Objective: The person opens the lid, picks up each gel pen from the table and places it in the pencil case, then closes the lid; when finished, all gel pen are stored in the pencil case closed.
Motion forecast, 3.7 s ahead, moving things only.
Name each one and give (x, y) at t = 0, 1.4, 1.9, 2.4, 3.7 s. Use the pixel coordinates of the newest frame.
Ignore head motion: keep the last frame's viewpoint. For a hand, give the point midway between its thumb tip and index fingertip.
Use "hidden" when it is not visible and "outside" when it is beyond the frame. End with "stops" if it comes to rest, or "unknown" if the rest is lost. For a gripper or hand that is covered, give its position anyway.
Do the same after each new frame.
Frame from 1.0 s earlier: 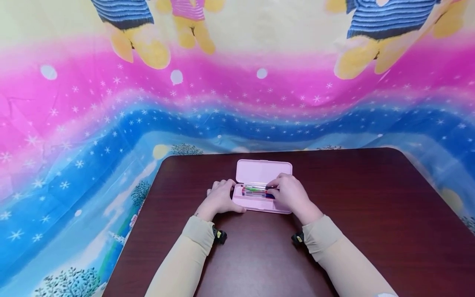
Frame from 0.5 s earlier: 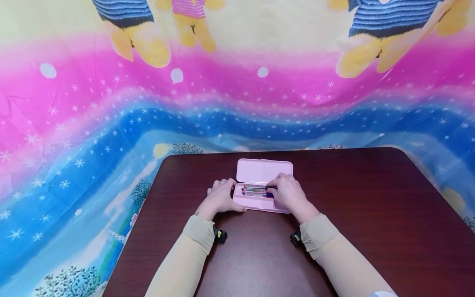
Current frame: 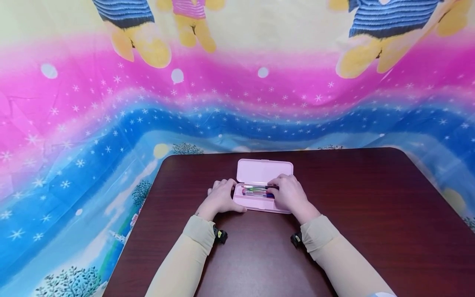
pink pencil case: (263, 186) (263, 190) (263, 195) stops
right hand: (270, 188) (279, 171) (276, 186) (273, 198) (272, 204)

